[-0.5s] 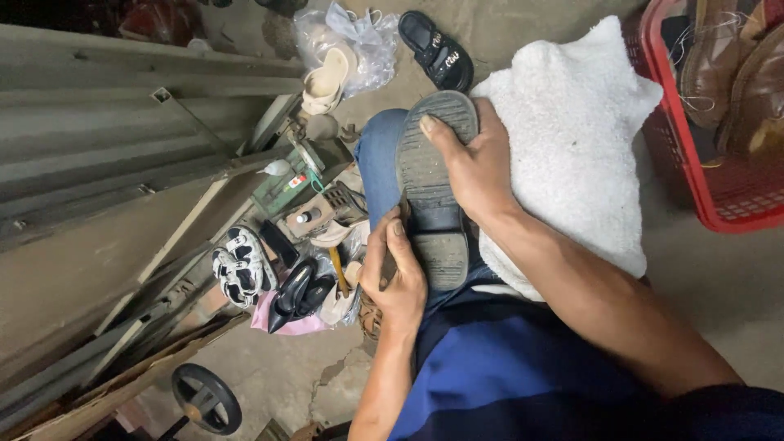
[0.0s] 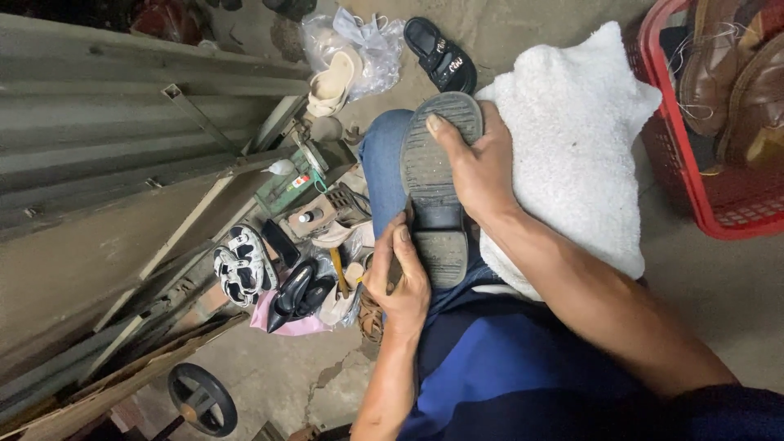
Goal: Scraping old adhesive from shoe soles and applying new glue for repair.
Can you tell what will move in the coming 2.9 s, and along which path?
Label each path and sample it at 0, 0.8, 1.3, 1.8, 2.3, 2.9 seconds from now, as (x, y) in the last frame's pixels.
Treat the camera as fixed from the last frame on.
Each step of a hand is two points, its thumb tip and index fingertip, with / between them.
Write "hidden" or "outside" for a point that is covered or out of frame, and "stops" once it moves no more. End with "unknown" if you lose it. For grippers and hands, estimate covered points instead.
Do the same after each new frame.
black shoe with worn gray sole: (439, 191) (430, 185) (433, 184) (430, 185) (424, 176) (423, 174)
small thin dark scraper: (408, 211) (398, 206) (406, 210) (393, 169) (383, 141) hidden
left hand: (397, 229)/(402, 218) (387, 220)/(393, 209) (394, 231)/(400, 218) (375, 184)/(380, 174) (370, 146)/(377, 139) (372, 174)/(384, 170)
right hand: (424, 114)/(443, 122) (420, 109)/(440, 115) (423, 108)/(444, 108) (419, 109)/(438, 106) (415, 108)/(434, 103) (413, 105)/(431, 100)

